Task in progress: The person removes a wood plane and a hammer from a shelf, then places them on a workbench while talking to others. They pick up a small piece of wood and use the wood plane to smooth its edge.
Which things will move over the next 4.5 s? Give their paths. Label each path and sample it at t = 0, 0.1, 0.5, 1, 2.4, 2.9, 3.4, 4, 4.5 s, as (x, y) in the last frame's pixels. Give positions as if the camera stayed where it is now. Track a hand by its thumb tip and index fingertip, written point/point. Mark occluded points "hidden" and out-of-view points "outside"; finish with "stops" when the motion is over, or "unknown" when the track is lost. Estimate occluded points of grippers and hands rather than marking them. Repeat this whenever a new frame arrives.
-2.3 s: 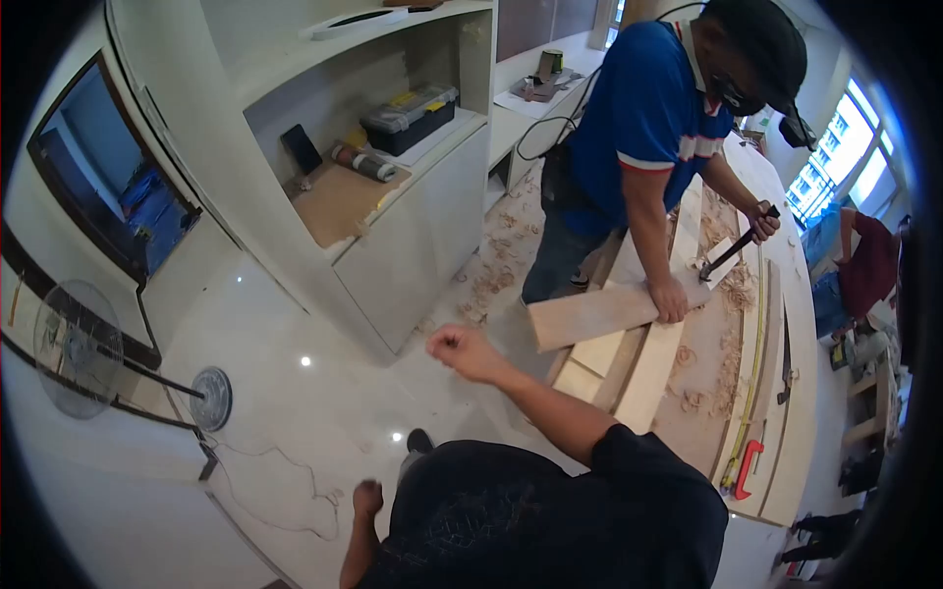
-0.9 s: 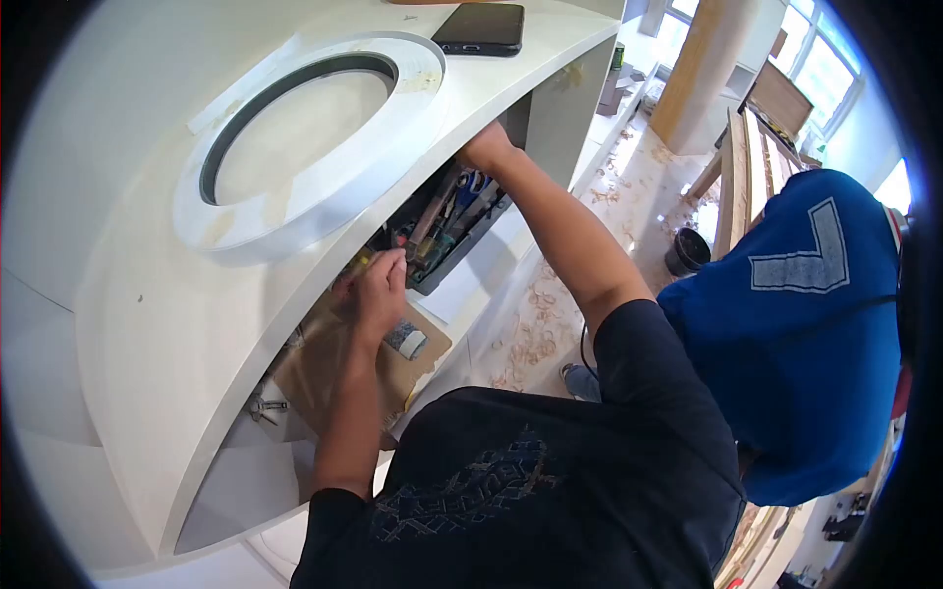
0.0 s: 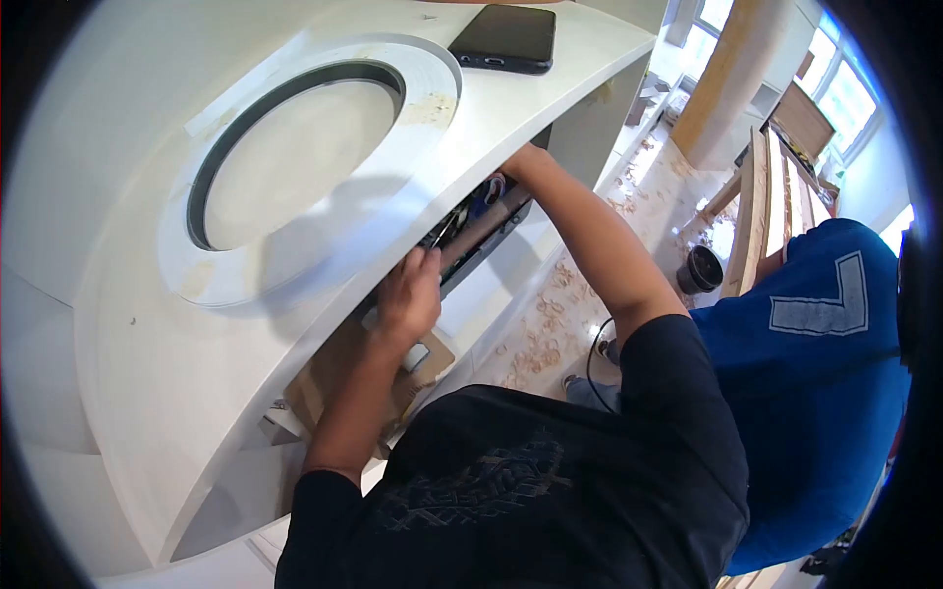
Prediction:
wooden hand plane with red knob: hidden hidden hidden (413, 267) (386, 368) (386, 470) (383, 548) (462, 587) outside
claw hammer with wooden handle: (469, 239) (471, 276) (366, 357) hidden (377, 324) (377, 324) (390, 433) outside outside
gray and black toolbox with yellow latches: (474, 224) (471, 230) (470, 240) (470, 240) (454, 235) (456, 224) stops
left hand: (432, 276)/(432, 253) (436, 311)/(438, 284) (366, 393)/(353, 370) (405, 275)/(398, 258) (349, 397)/(316, 380) (373, 488)/(351, 478) (364, 549)/(349, 538) (416, 584)/(411, 575) outside
right hand: (456, 136)/(447, 115) (460, 137)/(448, 114) (461, 141)/(448, 115) (452, 141)/(440, 119) (475, 178)/(474, 160) (411, 341)/(402, 324) (409, 411)/(407, 395) outside outside

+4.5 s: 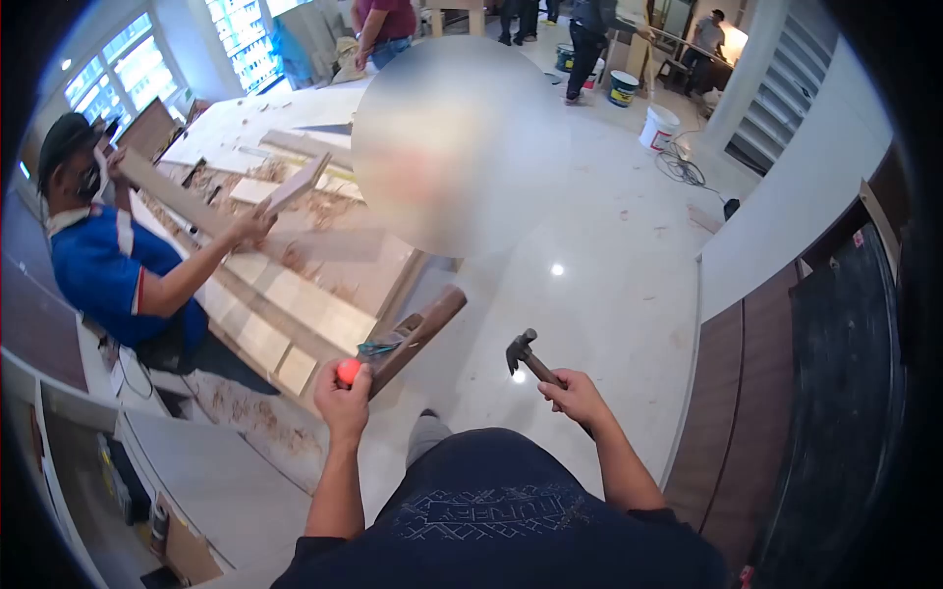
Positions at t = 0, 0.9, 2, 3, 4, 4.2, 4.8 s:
wooden hand plane with red knob: (402, 345) (466, 125) (454, 109) (451, 93) (470, 84) stops
claw hammer with wooden handle: (545, 375) hidden (510, 74) (472, 51) (479, 22) stops
left hand: (364, 366)/(352, 365) (462, 133)/(449, 139) (467, 129)/(446, 124) (457, 106)/(452, 113) (464, 109)/(457, 92) (461, 108)/(449, 91) (470, 101)/(450, 101)
right hand: (541, 387)/(545, 392) (629, 375)/(632, 378) (519, 110)/(517, 111) (469, 89)/(465, 97) (480, 74)/(472, 75) stops

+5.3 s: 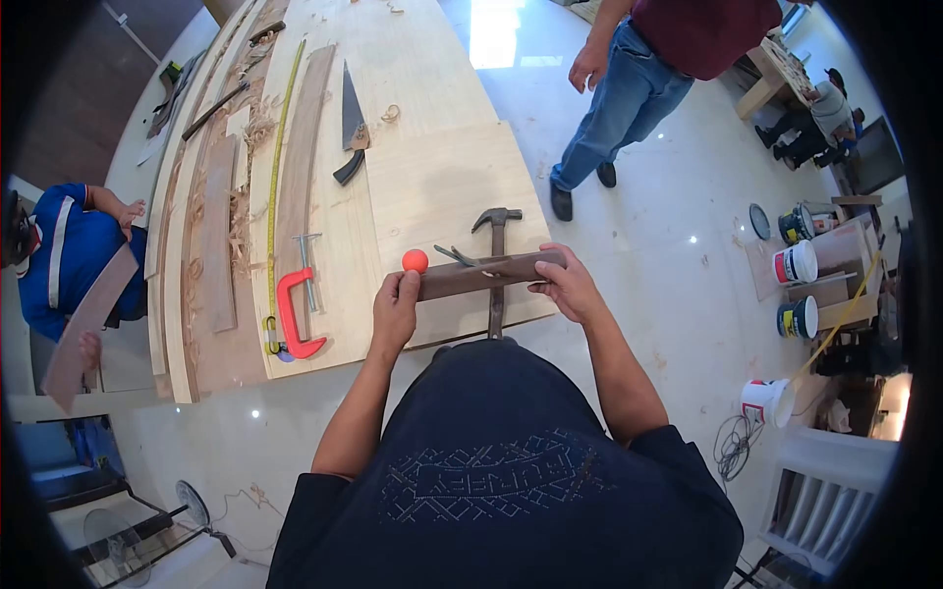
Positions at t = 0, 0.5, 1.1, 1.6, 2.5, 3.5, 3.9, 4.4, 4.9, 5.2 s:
wooden hand plane with red knob: (483, 274) (482, 272) (379, 201) stops
claw hammer with wooden handle: (498, 253) (498, 253) (498, 253) (494, 281) (420, 283) (430, 277) (434, 285) (428, 296) (442, 284) (444, 287)
left hand: (413, 271)/(414, 276) (406, 270)/(415, 291) (387, 250)/(419, 263) (412, 317)/(415, 321) (372, 299)/(377, 303) (387, 299)/(392, 303) (394, 305)/(399, 308) (397, 312)/(400, 315) (409, 311)/(411, 313) (412, 312)/(412, 314)
right hand: (539, 264)/(539, 247) (544, 260)/(538, 236) (591, 232)/(572, 224) (488, 297)/(509, 282) (505, 305)/(494, 255) (482, 299)/(470, 254) (485, 305)/(471, 261) (498, 290)/(492, 247) (496, 258)/(492, 249) (491, 264)/(489, 264)

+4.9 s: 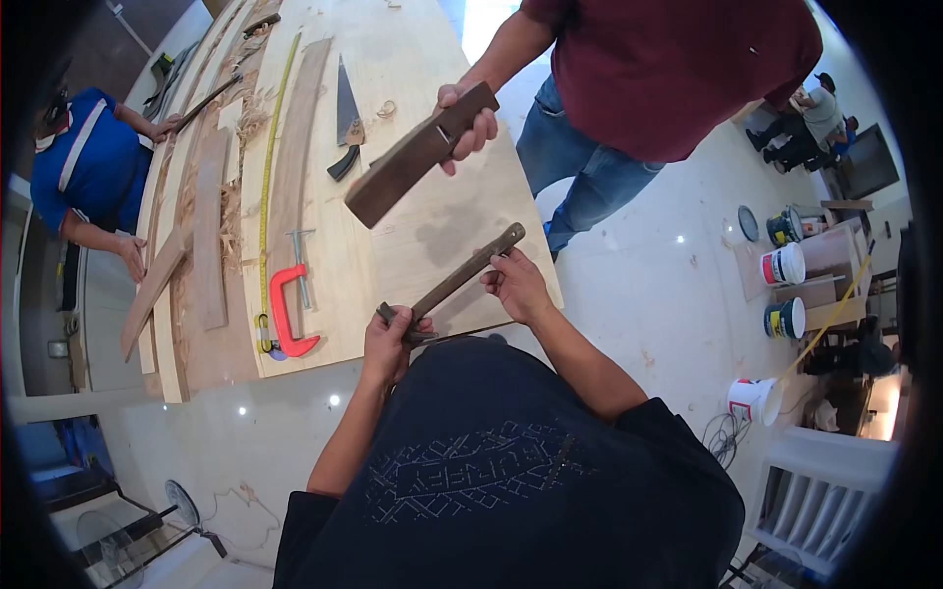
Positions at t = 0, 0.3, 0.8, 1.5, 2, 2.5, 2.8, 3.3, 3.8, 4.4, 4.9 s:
claw hammer with wooden handle: (449, 284) (452, 287) (448, 286) (444, 292) (427, 300) (407, 291) (411, 291) (442, 291) (454, 292) (375, 338) (392, 321)
left hand: (406, 309)/(408, 311) (410, 311)/(409, 312) (405, 313)/(407, 315) (400, 321)/(402, 323) (387, 327)/(389, 327) (379, 322)/(379, 319) (386, 327)/(383, 323) (396, 332)/(390, 314) (368, 333)/(361, 313) (338, 332)/(361, 330) (373, 354)/(370, 336)
right hand: (494, 257)/(490, 248) (489, 263)/(487, 263) (486, 260)/(482, 260) (490, 256)/(482, 266) (478, 256)/(467, 271) (445, 295)/(448, 259) (436, 297)/(439, 287) (433, 294)/(427, 292) (447, 297)/(449, 277) (392, 329)/(376, 323) (411, 311)/(399, 299)

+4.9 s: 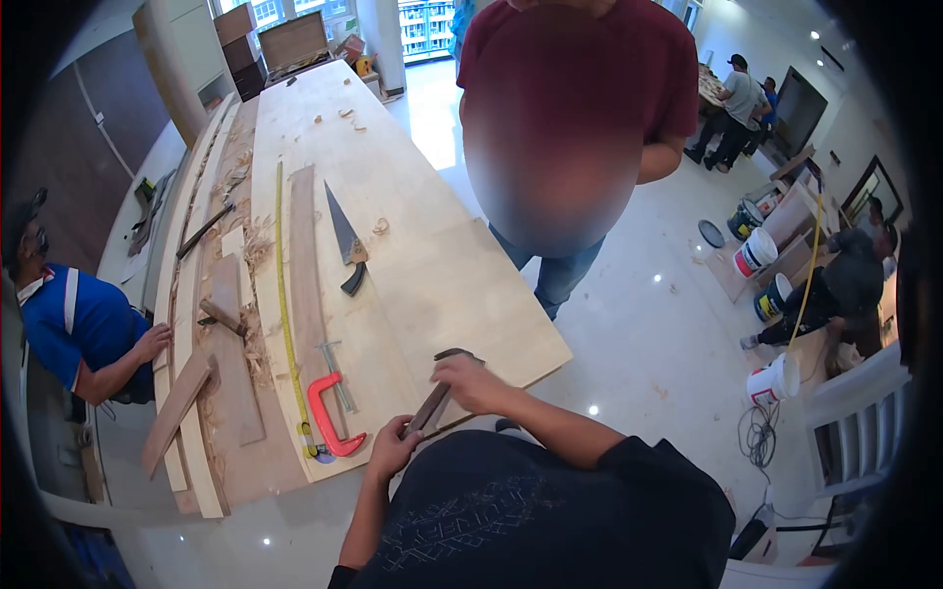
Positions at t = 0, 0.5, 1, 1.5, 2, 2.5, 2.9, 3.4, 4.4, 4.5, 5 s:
wooden hand plane with red knob: (381, 339) (381, 339) (381, 339) (381, 339) (358, 345) (365, 346) (364, 352) (367, 353) (411, 385) (424, 399) (424, 426)
left hand: (420, 436)/(413, 423) (440, 412)/(424, 412) (437, 414)/(423, 413) (429, 412)/(421, 403) (392, 378)/(358, 361) (388, 374)/(370, 365) (391, 392)/(370, 381) (394, 386)/(368, 384) (430, 423)/(368, 401) (433, 427)/(375, 398) (410, 438)/(382, 406)
right hand: (449, 388)/(436, 381) (516, 346)/(516, 333) (516, 345)/(515, 333) (515, 345)/(514, 333) (515, 344)/(513, 332) (514, 344)/(513, 333) (516, 346)/(516, 332) (485, 345)/(486, 333) (411, 412)/(384, 386) (421, 413)/(389, 388) (422, 430)/(389, 408)

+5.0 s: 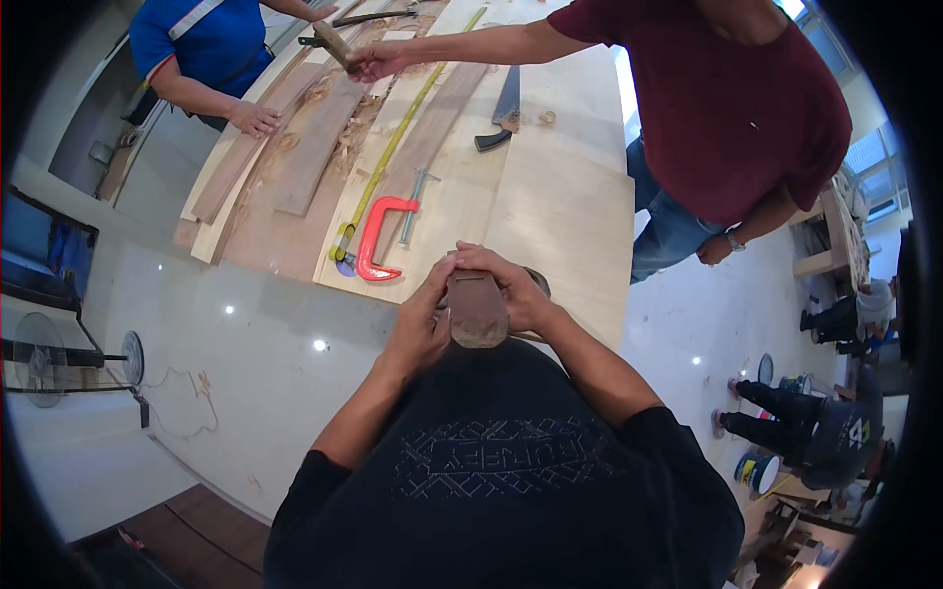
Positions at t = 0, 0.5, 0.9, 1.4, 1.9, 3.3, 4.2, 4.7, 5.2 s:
wooden hand plane with red knob: (476, 306) (469, 307) (485, 250) (454, 223) (457, 227) (452, 235) stops
claw hammer with wooden handle: (536, 283) (536, 283) (536, 283) (536, 283) (536, 283) (502, 310) (436, 203) stops
rectangular plywood board: (563, 236) (563, 236) (563, 236) (563, 236) (563, 236) (563, 236) (583, 253) (608, 217) (611, 209)
left hand: (450, 307)/(452, 258) (442, 312)/(443, 263) (466, 318)/(442, 259) (446, 258)/(433, 231) (479, 208)/(476, 191) (472, 338)/(466, 325) (511, 311)/(516, 278) (586, 322)/(570, 268) (615, 286)/(605, 238)
right hand: (466, 308)/(456, 265) (459, 314)/(447, 271) (465, 269)/(457, 262) (534, 258)/(536, 257) (600, 343)/(612, 344) (597, 350)/(609, 339) (627, 340)/(629, 332) (630, 308)/(648, 285) (622, 228)/(646, 185)

